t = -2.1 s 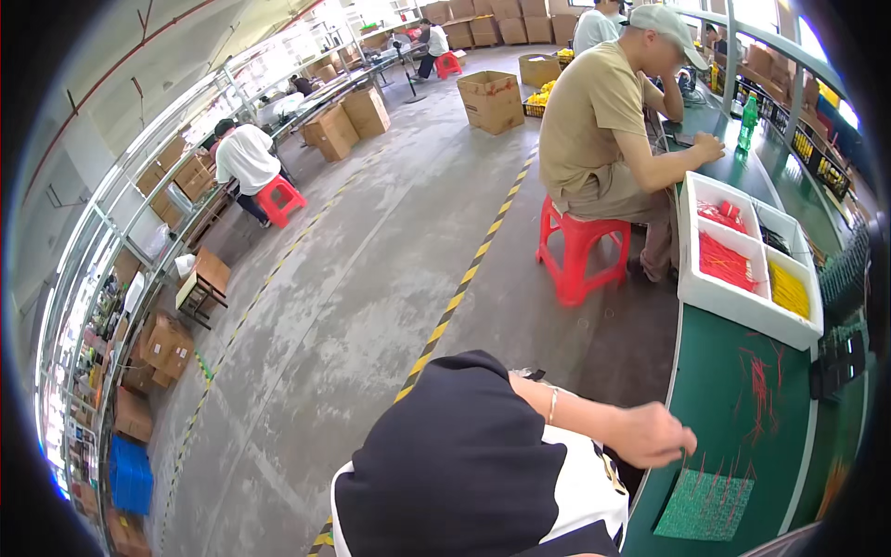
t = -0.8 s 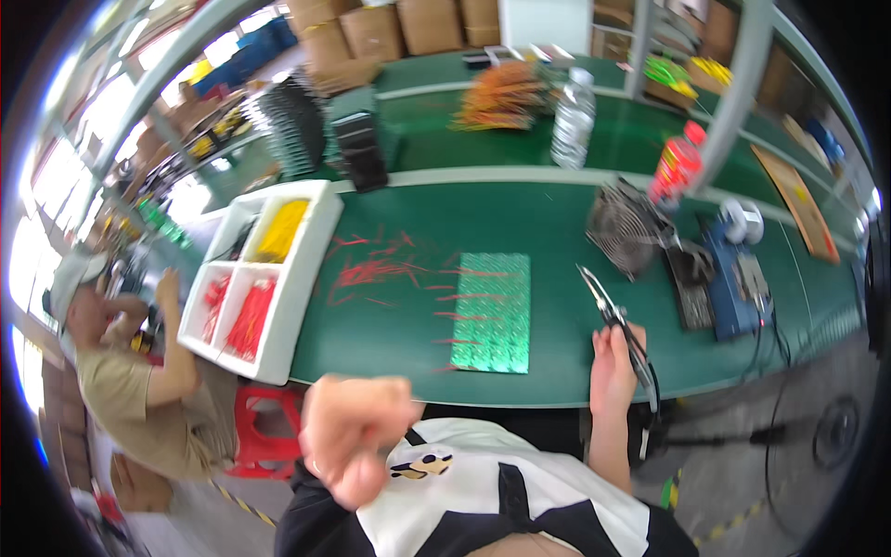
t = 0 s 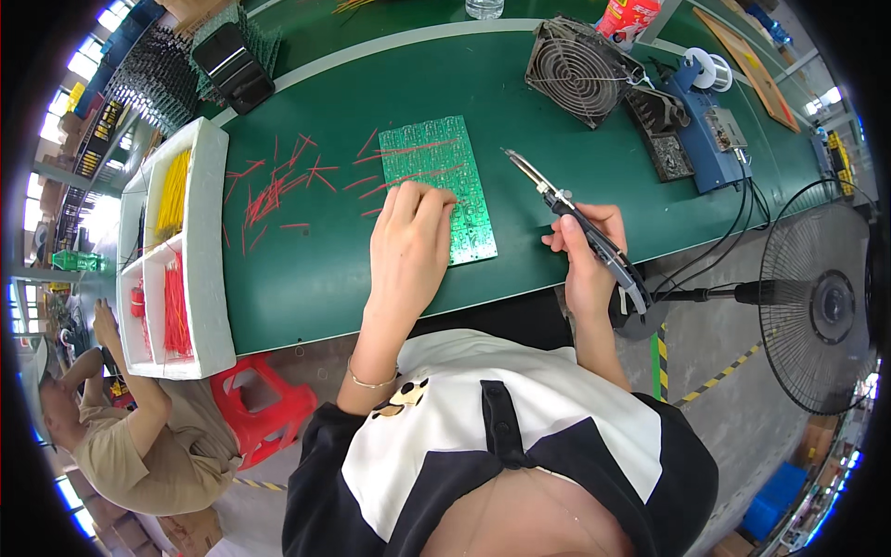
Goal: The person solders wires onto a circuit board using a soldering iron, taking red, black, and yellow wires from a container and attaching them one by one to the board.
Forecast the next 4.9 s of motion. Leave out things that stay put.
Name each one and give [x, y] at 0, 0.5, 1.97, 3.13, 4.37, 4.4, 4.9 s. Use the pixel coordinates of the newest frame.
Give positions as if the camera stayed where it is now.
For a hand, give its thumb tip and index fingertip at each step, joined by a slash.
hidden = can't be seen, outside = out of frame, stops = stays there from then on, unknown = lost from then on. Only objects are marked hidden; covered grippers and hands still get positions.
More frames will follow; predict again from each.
soldering iron: [576, 223] [562, 230] [562, 244] hidden [562, 246] stops
right hand: [565, 218]/[575, 209] [551, 226]/[561, 219] [561, 242]/[571, 246] unknown

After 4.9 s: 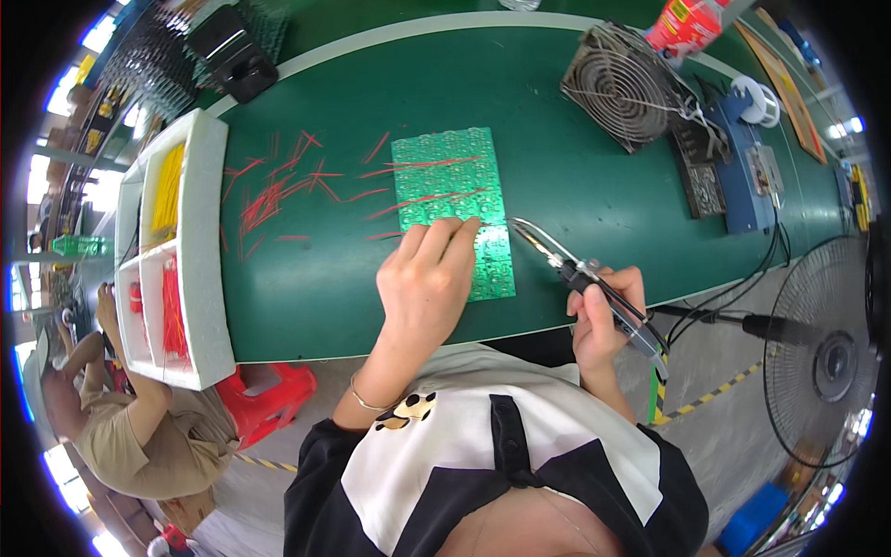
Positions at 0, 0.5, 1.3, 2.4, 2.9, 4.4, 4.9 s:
soldering iron: [588, 285] [626, 285] [657, 262] [639, 267] [633, 269] [634, 260] [635, 261]
short red wire: [484, 226] [487, 201] stops
small bunch of red wires: hidden hidden [325, 175] [325, 175] [338, 167] [372, 265] [357, 263]
left hand: [463, 243]/[473, 226] [504, 268]/[483, 211] [305, 220]/[298, 220] [305, 176]/[302, 163] [333, 164]/[329, 160] [351, 274]/[355, 263] [354, 273]/[355, 250]
right hand: [593, 289]/[600, 291] [641, 301]/[640, 290] [674, 267]/[662, 276] [648, 267]/[644, 272] stops

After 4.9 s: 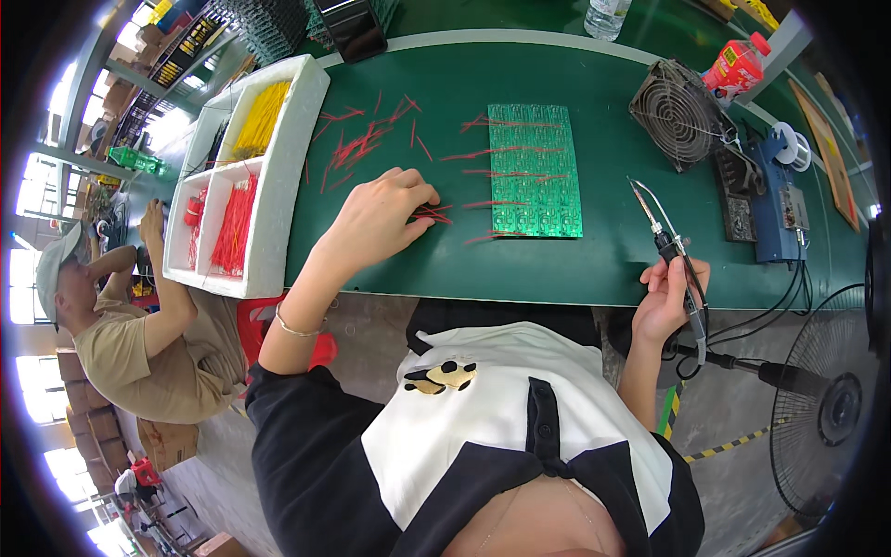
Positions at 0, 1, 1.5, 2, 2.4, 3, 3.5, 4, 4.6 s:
soldering iron: [671, 255] [671, 258] [648, 256] [638, 259] [623, 271] [619, 271] [620, 271] [617, 279] [611, 277]
small bunch of red wires: [432, 213] [433, 198] [528, 209] [531, 214] [533, 214] [536, 213] stops
left hand: [425, 223]/[431, 203] [431, 206]/[427, 196] [516, 221]/[526, 210] [518, 229]/[532, 211] [513, 229]/[529, 212] [515, 233]/[530, 210] [514, 226]/[529, 205] stops
right hand: [681, 259]/[677, 264] [682, 262]/[681, 268] [658, 260]/[659, 265] [644, 262]/[648, 265] [625, 275]/[634, 273] [620, 276]/[630, 274] [617, 275]/[628, 274] [619, 285]/[631, 283] [615, 277]/[625, 281]

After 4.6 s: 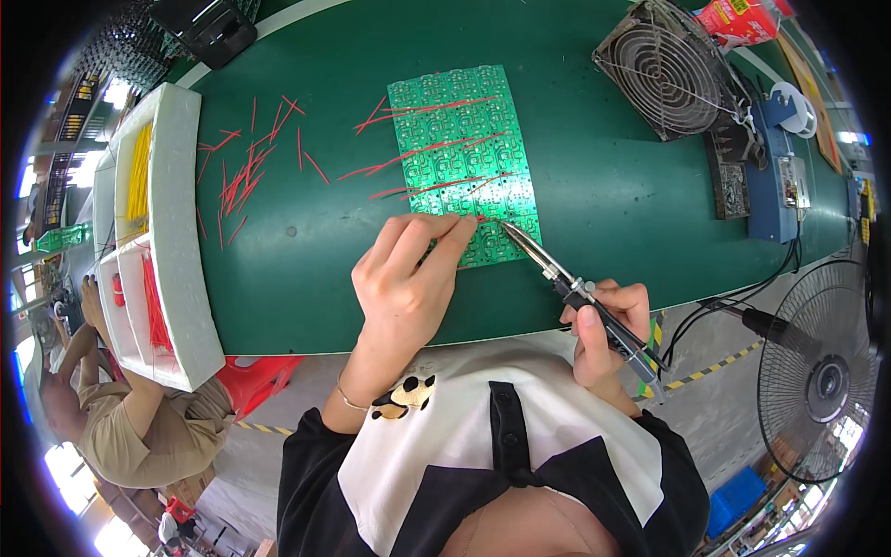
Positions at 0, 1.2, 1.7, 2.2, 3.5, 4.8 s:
soldering iron: [582, 301] [578, 301] [575, 309] [583, 297] [610, 292] [595, 300]
small bunch of red wires: [476, 219] hidden [477, 218] [476, 218] [507, 214] [505, 218]
right hand: [587, 304]/[598, 301] [576, 314]/[594, 301] [569, 316]/[589, 306] [578, 312]/[595, 299] [609, 302]/[623, 291] [587, 310]/[607, 300]

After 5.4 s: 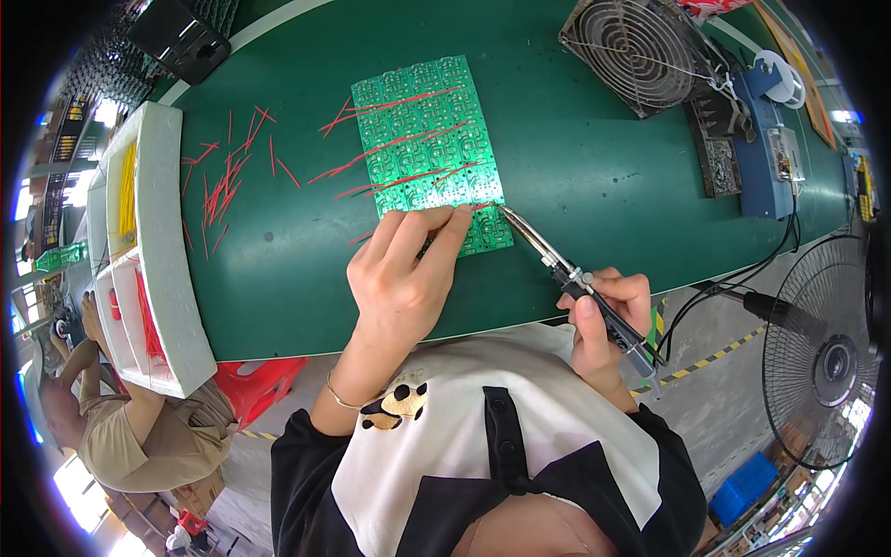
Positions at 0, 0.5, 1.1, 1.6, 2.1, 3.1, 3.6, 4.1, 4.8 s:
soldering iron: [579, 288] [578, 290] [578, 288] [578, 288] [578, 288] [575, 283] [598, 283] [606, 280] [566, 321]
small bunch of red wires: [475, 207] [474, 208] [472, 208] [473, 209] [473, 208] [473, 204] [471, 202] [402, 237] [451, 254]
right hand: [575, 302]/[595, 289] [573, 303]/[593, 290] [572, 303]/[593, 290] [574, 303]/[594, 290] [571, 302]/[592, 290] [576, 295]/[593, 284] [606, 299]/[613, 284] [614, 301]/[623, 289] [569, 333]/[585, 318]

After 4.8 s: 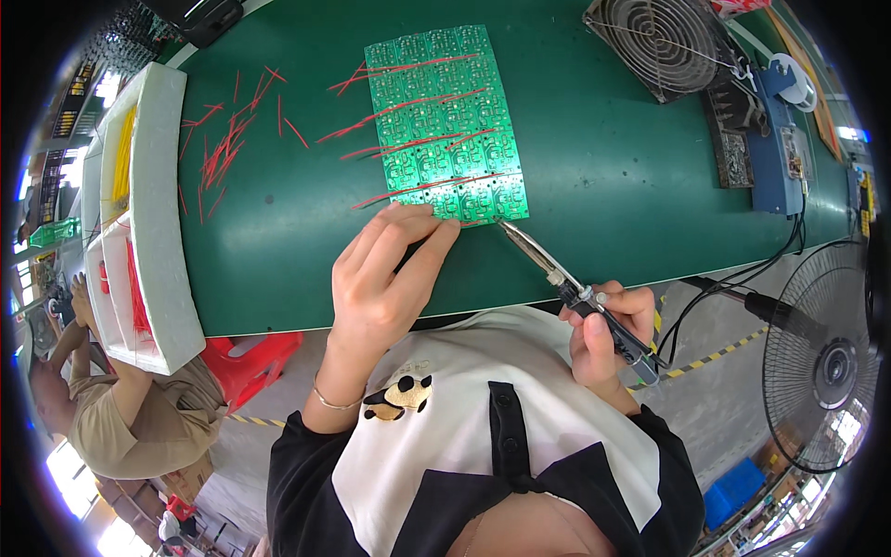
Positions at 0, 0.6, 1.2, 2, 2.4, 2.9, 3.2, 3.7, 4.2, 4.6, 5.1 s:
soldering iron: [582, 302] [576, 302] [575, 303] [573, 305] [573, 305] [581, 305] [574, 304] [574, 304] [574, 304] [599, 292] [614, 291]
right hand: [585, 315]/[602, 300] [588, 317]/[601, 303] [582, 317]/[598, 303] [580, 321]/[597, 306] [581, 321]/[599, 307] [589, 321]/[603, 308] [585, 319]/[601, 308] [583, 317]/[599, 307] [583, 317]/[600, 306] [607, 314]/[621, 298] [622, 312]/[637, 297]

